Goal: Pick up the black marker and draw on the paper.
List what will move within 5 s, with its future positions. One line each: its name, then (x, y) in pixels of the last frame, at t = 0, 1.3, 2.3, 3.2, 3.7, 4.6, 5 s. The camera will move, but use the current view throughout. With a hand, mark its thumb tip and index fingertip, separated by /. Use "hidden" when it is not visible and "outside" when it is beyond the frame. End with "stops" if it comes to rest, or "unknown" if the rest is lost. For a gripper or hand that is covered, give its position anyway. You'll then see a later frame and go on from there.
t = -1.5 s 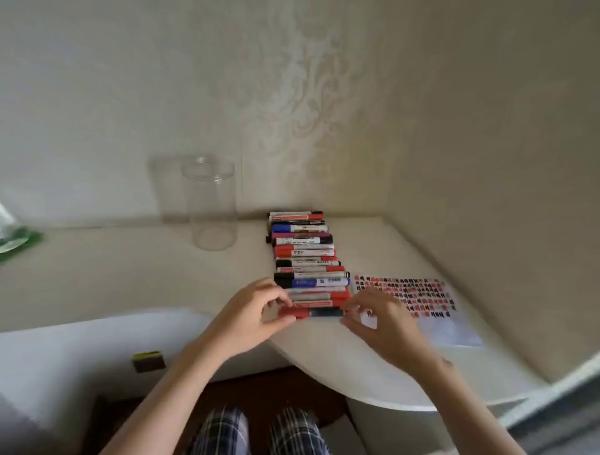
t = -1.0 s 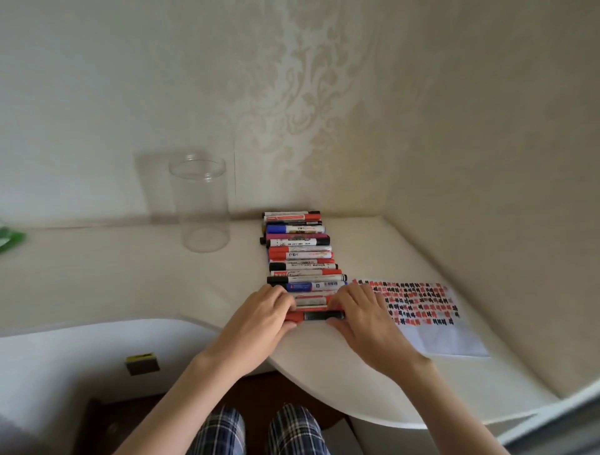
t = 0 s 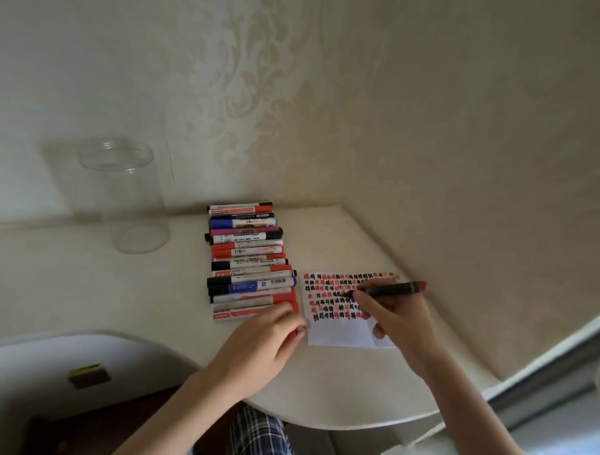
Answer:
black marker with red cap: (384, 290) (345, 301) (350, 297) (319, 307) (299, 307) (334, 252) (326, 250)
red and white marker: (249, 313) (249, 313) (249, 313) (249, 313) (254, 311) (262, 307) (258, 308)
left hand: (303, 335)/(310, 328) (307, 340)/(312, 335) (307, 339)/(315, 327) (292, 321)/(291, 308) (288, 317)/(284, 307) (260, 326)/(258, 303) (250, 331)/(251, 315)
right hand: (358, 293)/(358, 293) (324, 312)/(331, 322) (326, 302)/(329, 306) (307, 306)/(305, 312) (301, 301)/(301, 311) (340, 256)/(339, 252) (326, 242)/(330, 233)

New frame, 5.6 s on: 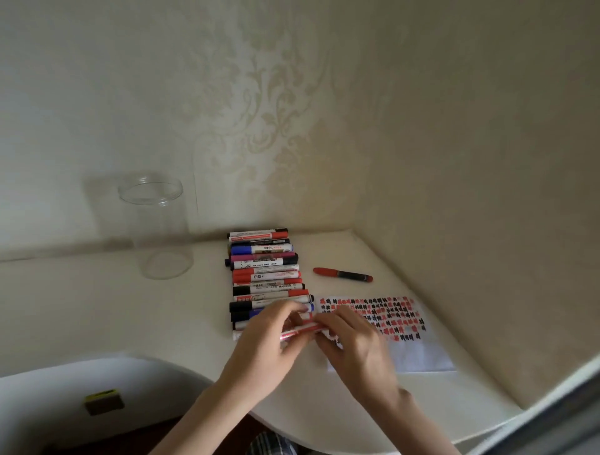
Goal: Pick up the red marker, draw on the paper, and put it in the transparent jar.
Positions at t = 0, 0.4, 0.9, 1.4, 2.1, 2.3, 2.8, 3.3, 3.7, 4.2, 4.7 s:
red and white marker: (301, 328) (347, 311) (334, 312) (338, 317) (294, 306) (315, 326) (372, 308) (378, 318) (377, 327) (375, 330) (371, 331)
left hand: (316, 335)/(311, 310) (308, 324)/(306, 302) (318, 323)/(317, 320) (324, 328)/(321, 332) (277, 281)/(300, 291) (224, 256)/(237, 265) (316, 336)/(314, 328) (326, 367)/(330, 351) (327, 367)/(329, 354) (327, 365)/(327, 348) (327, 365)/(328, 349)
right hand: (318, 334)/(315, 319) (340, 307)/(335, 315) (318, 314)/(311, 324) (324, 320)/(320, 330) (297, 311)/(290, 331) (312, 330)/(310, 344) (376, 305)/(369, 309) (359, 309)/(355, 315) (345, 334)/(350, 348) (342, 344)/(348, 346) (339, 345)/(346, 349)

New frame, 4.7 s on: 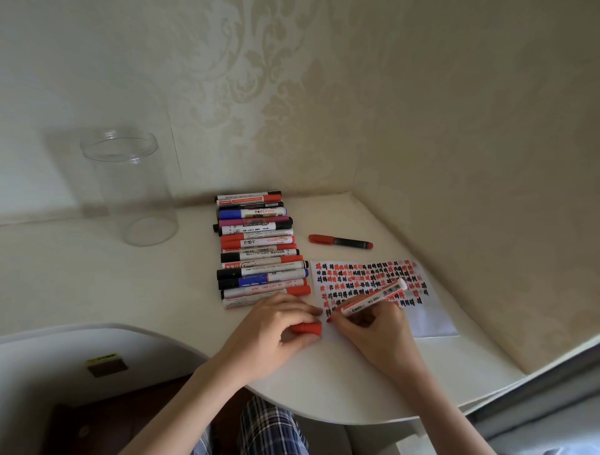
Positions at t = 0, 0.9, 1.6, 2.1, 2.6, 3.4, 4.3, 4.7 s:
red and white marker: (369, 299) (373, 298) (348, 281) (311, 285) (290, 284) (181, 260) (127, 168) (145, 203)
left hand: (321, 334)/(322, 318) (322, 335)/(323, 318) (281, 303)/(280, 291) (270, 301)/(273, 288) (251, 303)/(252, 297) (151, 255)/(146, 236) (125, 137)/(124, 128) (153, 176)/(88, 122)
right hand: (335, 314)/(342, 318) (340, 312)/(346, 316) (323, 283)/(315, 293) (285, 291)/(281, 293) (257, 295)/(255, 286) (194, 267)/(195, 269) (227, 249)/(224, 247) (234, 266)/(231, 261)

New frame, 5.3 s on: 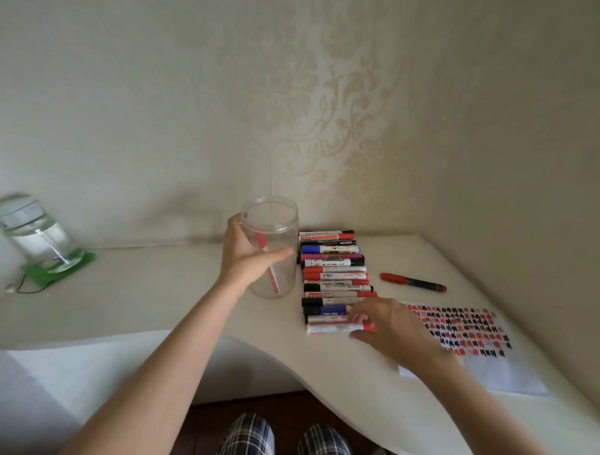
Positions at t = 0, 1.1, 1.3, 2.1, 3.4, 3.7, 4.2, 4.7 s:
red and white marker: (341, 327) (403, 310) (411, 311) (462, 329) (454, 325) stops
left hand: (290, 249)/(252, 217) (386, 322)/(385, 316) (395, 324)/(395, 325) (412, 366)/(406, 342) (411, 348)/(399, 328) stops
right hand: (349, 331)/(345, 316) (394, 307)/(391, 326) (402, 306)/(399, 330) (439, 324)/(437, 339) (421, 336)/(426, 337) stops

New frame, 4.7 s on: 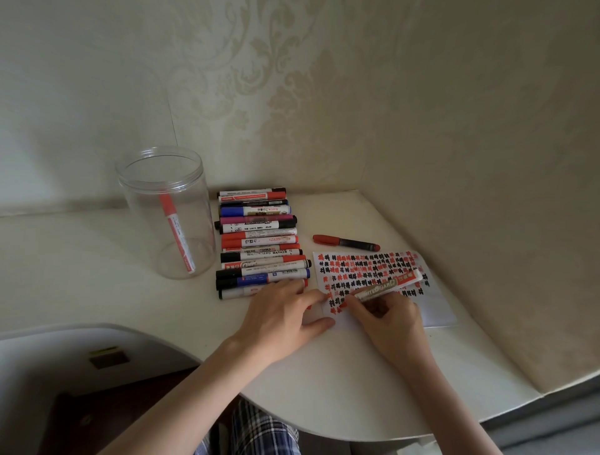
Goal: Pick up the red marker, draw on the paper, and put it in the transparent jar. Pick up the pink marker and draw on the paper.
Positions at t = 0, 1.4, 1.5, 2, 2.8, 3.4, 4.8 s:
red and white marker: (382, 290) (309, 294) (304, 291) (280, 284) (157, 198) (164, 227) (164, 227)
pale pink marker: (246, 292) (246, 292) (246, 292) (246, 292) (246, 292) (256, 299) (302, 288)
left hand: (336, 318)/(326, 297) (271, 308)/(275, 298) (267, 305)/(270, 294) (241, 296)/(248, 287) (101, 166)/(57, 128) (140, 156)/(140, 137) (272, 312)/(274, 299)
right hand: (349, 299)/(355, 301) (279, 296)/(276, 298) (284, 287)/(275, 297) (258, 280)/(250, 288) (163, 253)/(173, 248) (247, 306)/(247, 294) (274, 292)/(272, 307)

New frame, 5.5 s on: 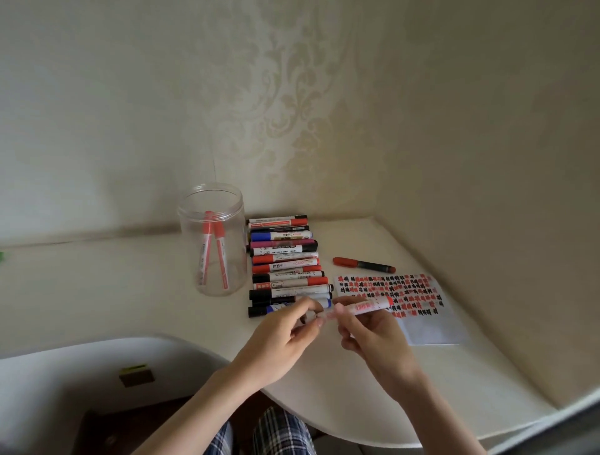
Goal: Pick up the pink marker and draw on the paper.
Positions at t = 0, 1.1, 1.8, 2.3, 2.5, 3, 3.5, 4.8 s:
pale pink marker: (354, 308) (395, 303) (394, 304) (392, 304) (393, 304) (405, 302) (371, 307) (331, 297)
left hand: (326, 321)/(326, 322) (342, 345)/(348, 332) (337, 342)/(345, 333) (337, 342)/(345, 332) (338, 341)/(345, 333) (312, 319)/(322, 308) (313, 321)/(312, 311) (316, 296)/(319, 288)
right hand: (336, 309)/(329, 315) (364, 313)/(367, 315) (363, 315)/(368, 316) (362, 316)/(366, 318) (363, 313)/(366, 316) (372, 302)/(370, 302) (347, 301)/(344, 318) (336, 302)/(335, 290)

